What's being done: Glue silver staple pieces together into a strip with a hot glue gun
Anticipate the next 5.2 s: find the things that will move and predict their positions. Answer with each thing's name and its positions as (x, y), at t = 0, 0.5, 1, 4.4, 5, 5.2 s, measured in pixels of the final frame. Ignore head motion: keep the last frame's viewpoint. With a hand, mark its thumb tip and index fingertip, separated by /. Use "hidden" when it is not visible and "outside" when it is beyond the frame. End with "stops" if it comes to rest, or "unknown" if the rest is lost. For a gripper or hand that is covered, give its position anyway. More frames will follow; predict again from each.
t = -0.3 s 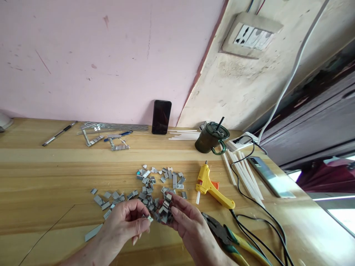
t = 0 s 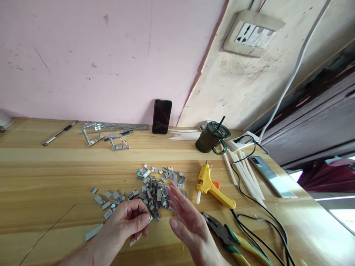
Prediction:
small silver staple piece: (150, 218) (148, 236) (150, 225) (161, 236) (156, 221) (159, 234)
small silver staple piece: hidden (159, 233) (162, 223) hidden hidden hidden
left hand: (155, 210)/(145, 223) (157, 219)/(151, 237) (159, 233)/(152, 228) (148, 240)/(162, 227) (154, 216)/(157, 213) (160, 228)/(153, 231)
right hand: (172, 220)/(172, 189) (161, 236)/(156, 230) (167, 222)/(162, 221) (178, 257)/(179, 201) (176, 200)/(162, 202) (165, 233)/(159, 220)

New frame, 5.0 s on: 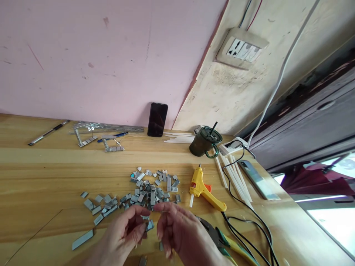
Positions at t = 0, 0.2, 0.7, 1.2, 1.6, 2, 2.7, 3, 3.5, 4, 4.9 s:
small silver staple piece: (149, 225) (151, 239) (149, 243) (151, 247) (135, 214) (138, 219) (144, 230) (146, 235) (149, 233) (150, 232) (143, 233)
small silver staple piece: hidden hidden hidden hidden (162, 245) (163, 247) (165, 225) (166, 231) (161, 236) (158, 238) (155, 247)
left hand: (147, 221)/(149, 217) (153, 233)/(145, 236) (150, 236)/(148, 240) (156, 247)/(148, 248) (136, 213)/(139, 217) (144, 244)/(147, 241) (142, 242)/(146, 246) (139, 236)/(148, 236) (148, 229)/(154, 231) (151, 228)/(143, 236) (134, 237)/(134, 243)
right hand: (170, 204)/(155, 206) (158, 237)/(152, 225) (158, 241)/(155, 240) (156, 253)/(155, 247) (161, 222)/(165, 219) (165, 242)/(157, 237) (168, 218)/(168, 228) (170, 235)/(166, 224) (161, 243)/(159, 235) (161, 242)/(158, 243) (155, 242)/(149, 233)

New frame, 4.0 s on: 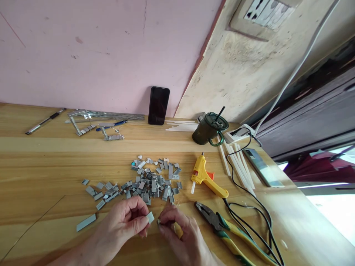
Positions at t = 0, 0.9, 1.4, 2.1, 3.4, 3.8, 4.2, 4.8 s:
small silver staple piece: (150, 217) (144, 218) (142, 218) (140, 233) (140, 212) (141, 215) stops
small silver staple piece: (159, 222) (156, 230) (154, 234) stops
left hand: (151, 214)/(144, 220) (135, 221)/(135, 225) (141, 215)/(142, 217) (136, 227)/(143, 232) (146, 214)/(145, 216) (146, 217)/(145, 218) (147, 220)/(145, 221) (148, 220)/(146, 221)
right hand: (162, 225)/(159, 227) (157, 225)/(150, 217) (167, 224)/(161, 224) (175, 212)/(166, 210) (171, 238)/(169, 201) (174, 233)/(171, 198) (181, 244)/(173, 223) (185, 253)/(171, 240)

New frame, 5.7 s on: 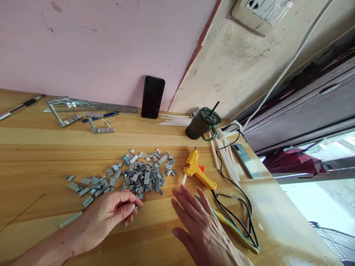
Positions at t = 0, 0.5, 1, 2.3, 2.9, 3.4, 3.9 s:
small silver staple piece: (135, 209) (137, 211) (140, 218) (142, 222) (142, 223) stops
small silver staple piece: (150, 222) (156, 215) (161, 208) hidden (159, 215) (156, 221) (153, 225)
left hand: (139, 203)/(140, 211) (141, 211)/(140, 213) (140, 218)/(139, 217) (136, 220)/(143, 222) (132, 216)/(137, 228) (128, 219)/(135, 225) (138, 224)/(141, 227)
right hand: (176, 225)/(169, 206) (169, 203)/(168, 186) (164, 207)/(162, 215) (159, 217)/(157, 225) (166, 216)/(160, 218) (160, 224)/(157, 225) (182, 202)/(180, 199)

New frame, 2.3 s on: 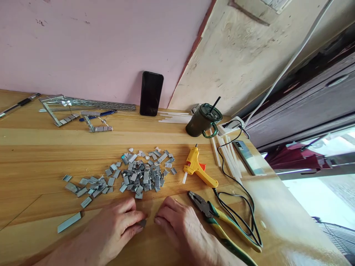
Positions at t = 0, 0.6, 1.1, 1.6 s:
small silver staple piece: hidden (159, 215) (156, 221) (154, 225)
left hand: (135, 220)/(143, 222) (132, 216)/(137, 228) (128, 219)/(135, 225) (138, 224)/(140, 227)
right hand: (159, 217)/(157, 225) (167, 216)/(160, 217) (161, 224)/(157, 225) (183, 202)/(181, 199)

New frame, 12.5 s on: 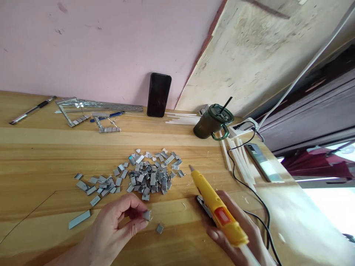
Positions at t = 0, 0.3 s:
yellow hot glue gun: (217, 208) (209, 175)
right hand: (202, 223)/(205, 205) (209, 183)/(211, 177)

